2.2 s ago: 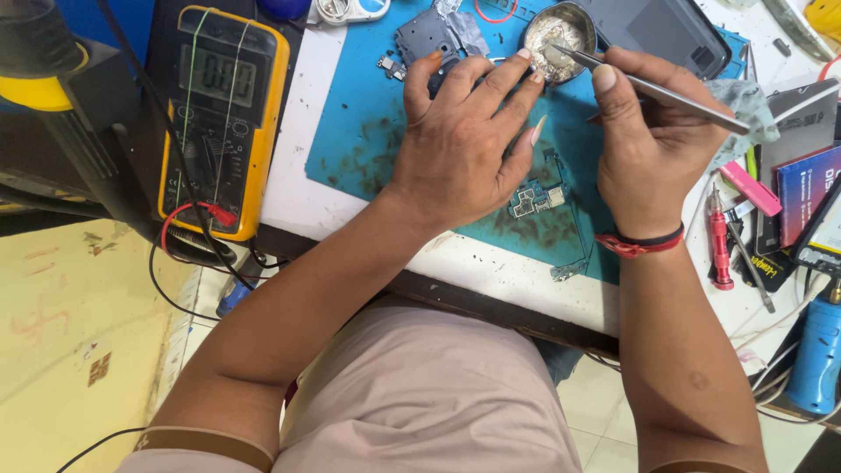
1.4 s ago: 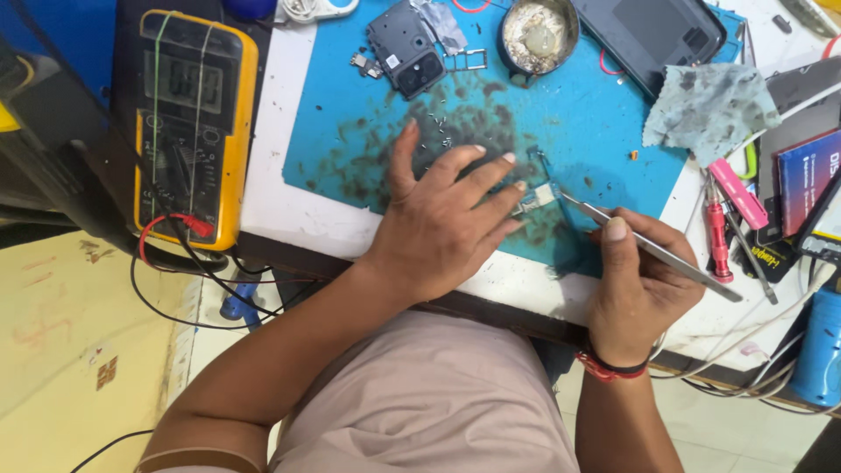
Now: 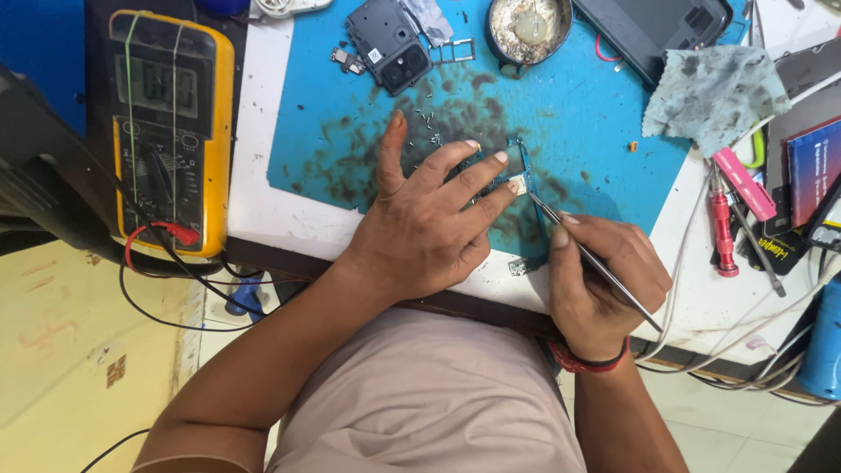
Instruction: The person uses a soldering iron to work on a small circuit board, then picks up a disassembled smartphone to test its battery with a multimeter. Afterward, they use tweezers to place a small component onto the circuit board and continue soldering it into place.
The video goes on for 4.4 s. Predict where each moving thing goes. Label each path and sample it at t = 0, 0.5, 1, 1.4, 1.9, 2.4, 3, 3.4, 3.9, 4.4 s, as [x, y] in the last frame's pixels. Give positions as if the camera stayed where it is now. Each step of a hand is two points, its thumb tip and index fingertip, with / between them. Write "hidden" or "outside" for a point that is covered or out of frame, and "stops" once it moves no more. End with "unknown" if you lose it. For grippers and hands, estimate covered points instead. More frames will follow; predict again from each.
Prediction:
metal tweezers: [598, 264] [602, 261] [614, 270] [633, 366] [638, 172] stops
soldering iron with dark grey handle: hidden hidden hidden hidden hidden hidden [452, 257] [791, 294] [622, 314] [603, 316]
small blue circuit board: [513, 185] [512, 184] [514, 192] [509, 200] [511, 206] [471, 234] [471, 234] [471, 234] [506, 222] [506, 202]
left hand: [483, 222]/[513, 189] [484, 223]/[513, 188] [486, 230]/[514, 194] [484, 231]/[512, 195] [482, 234]/[509, 194] [197, 40]/outside [428, 295]/[444, 261] outside [499, 233]/[506, 206] [488, 241]/[502, 213]
right hand: [564, 223]/[571, 219] [569, 223]/[576, 216] [591, 237]/[605, 225] [706, 333]/[652, 341] [638, 268]/[667, 266] [508, 280]/[520, 273] [455, 298]/[497, 287] [800, 230]/[809, 195] [581, 260]/[592, 248] [556, 263]/[572, 259]

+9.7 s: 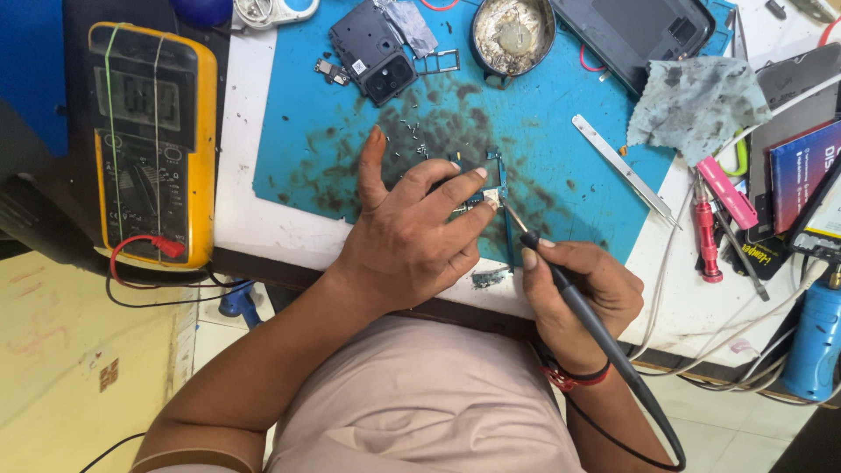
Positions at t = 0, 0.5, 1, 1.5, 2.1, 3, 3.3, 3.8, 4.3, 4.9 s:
left hand: [480, 238]/[487, 208] [479, 236]/[487, 208] [474, 223]/[483, 196] [473, 226]/[480, 195] [472, 223]/[480, 191] [474, 227]/[479, 193] stops
right hand: [532, 253]/[543, 246] [536, 254]/[548, 246] [526, 239]/[542, 235] [523, 237]/[538, 237] [523, 239]/[538, 236] [520, 240]/[534, 238] [520, 239]/[535, 239] [518, 240]/[533, 238] [521, 238]/[535, 237] [527, 241]/[542, 240]

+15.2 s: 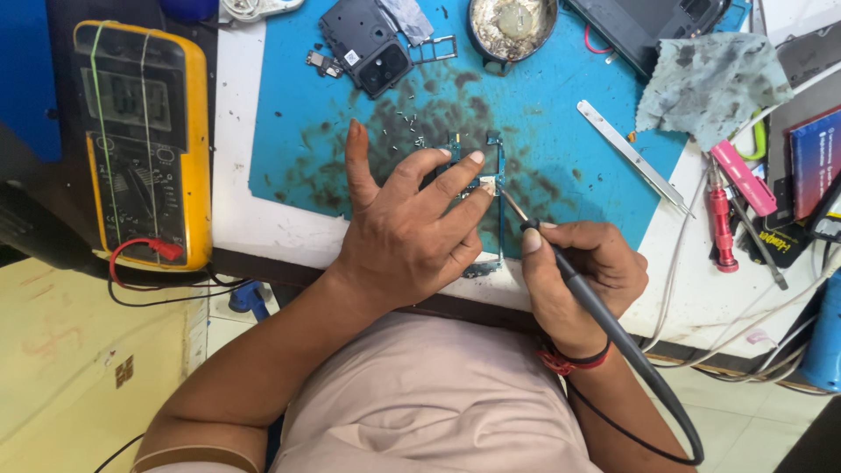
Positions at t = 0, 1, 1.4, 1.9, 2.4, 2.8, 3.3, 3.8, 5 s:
soldering iron with dark grey handle: [585, 294] [580, 293] [584, 292] [585, 290] [583, 291] [582, 289] [581, 292] [638, 258] [674, 228]
right hand: [532, 232]/[546, 235] [532, 231]/[545, 232] [532, 231]/[546, 232] [532, 230]/[545, 230] [531, 230]/[544, 227] [531, 228]/[544, 226] [533, 230]/[547, 228] [575, 184]/[590, 186] [600, 136]/[619, 136]

